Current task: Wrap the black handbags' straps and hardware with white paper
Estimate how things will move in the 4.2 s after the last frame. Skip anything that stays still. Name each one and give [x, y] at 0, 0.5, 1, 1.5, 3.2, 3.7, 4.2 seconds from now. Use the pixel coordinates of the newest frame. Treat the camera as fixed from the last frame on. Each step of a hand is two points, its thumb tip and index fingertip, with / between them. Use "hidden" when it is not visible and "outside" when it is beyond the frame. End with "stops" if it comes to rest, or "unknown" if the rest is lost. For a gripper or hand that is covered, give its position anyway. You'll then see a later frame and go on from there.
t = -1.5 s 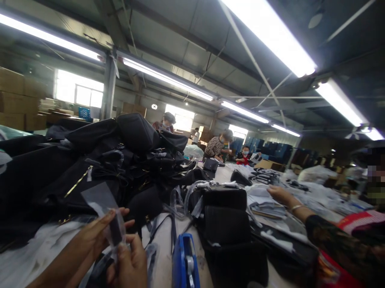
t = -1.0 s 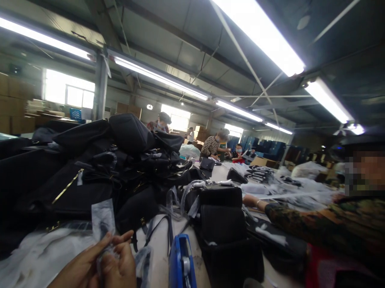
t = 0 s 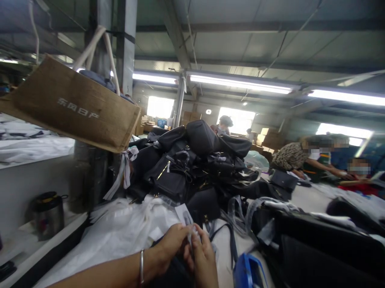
clear plastic strap sleeve: [186, 220] [185, 221] [187, 222] [188, 224] [147, 146] [206, 180] [163, 227]
left hand: [196, 225]/[199, 240] [191, 216]/[194, 224] [195, 226]/[198, 230] [187, 218]/[192, 230] unknown
right hand: [193, 232]/[191, 226] [191, 236]/[186, 237] [192, 235]/[192, 224] [192, 232]/[189, 232] [163, 226]/[164, 224] [197, 252]/[193, 237] [176, 233]/[173, 220]

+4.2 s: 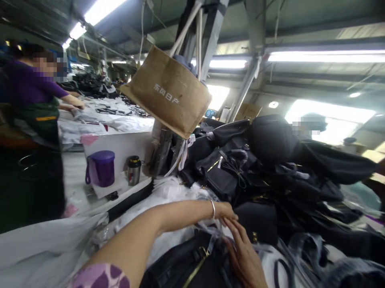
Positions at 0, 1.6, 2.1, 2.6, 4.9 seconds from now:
clear plastic strap sleeve: [220, 228] [233, 217] stops
clear plastic strap sleeve: hidden [189, 205] [206, 238] [191, 231] [238, 284]
black handbag with gold zipper: [183, 264] [200, 261] [193, 270] stops
left hand: [230, 205]/[228, 200] [186, 202]/[189, 202] [190, 212]/[187, 224] [163, 203]/[165, 197] [232, 273]/[217, 271]
right hand: [227, 238]/[225, 221] [169, 238]/[163, 237] [241, 227]/[225, 218] [249, 247]/[247, 253] [349, 257]/[351, 273]

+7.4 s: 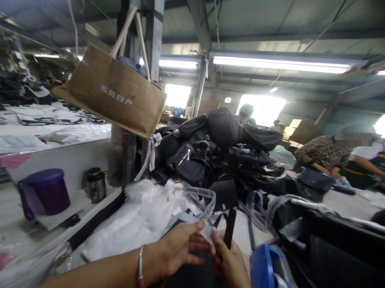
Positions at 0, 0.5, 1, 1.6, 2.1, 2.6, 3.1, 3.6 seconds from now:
clear plastic strap sleeve: [202, 228] [193, 235] [198, 226] [199, 227] [204, 233] [201, 229] [192, 209] [194, 203]
black handbag strap: [230, 229] [221, 228] [212, 227] [219, 235] [214, 237] [209, 239] [198, 224] [201, 216]
left hand: [205, 225]/[210, 239] [198, 223]/[193, 228] [202, 226]/[201, 230] [201, 219]/[191, 229] [195, 214]/[187, 223] [200, 220]/[192, 231] [198, 210]/[192, 218] [206, 216]/[203, 225]

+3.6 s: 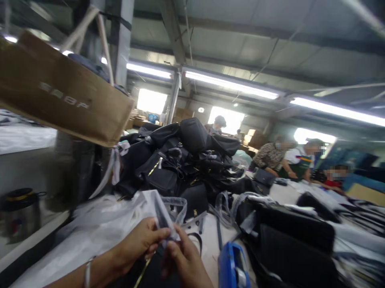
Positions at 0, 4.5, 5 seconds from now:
clear plastic strap sleeve: [161, 214] [177, 213] [179, 223]
black handbag strap: [168, 228] [177, 226] [179, 234]
left hand: [172, 227]/[170, 237] [186, 223]/[187, 220] [184, 223]/[187, 226]
right hand: [170, 241]/[169, 226] [182, 243]/[192, 224] [185, 245]/[180, 234]

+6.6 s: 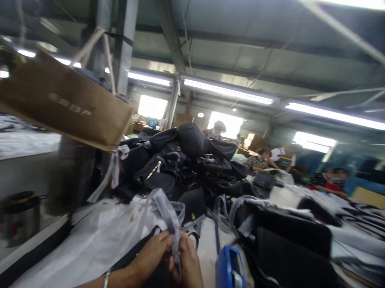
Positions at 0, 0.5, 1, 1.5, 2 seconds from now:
clear plastic strap sleeve: [170, 220] [169, 213] [173, 205] [176, 189] [170, 207]
black handbag strap: [176, 244] [170, 223] [174, 223] [176, 211] [174, 225]
left hand: [179, 235]/[183, 239] [174, 204]/[176, 203] [184, 214]/[181, 220] [183, 177]/[187, 181] [170, 175]/[176, 178]
right hand: [181, 237]/[172, 237] [177, 234]/[173, 241] [180, 234]/[176, 229] [175, 224]/[173, 224] [185, 236]/[192, 210]

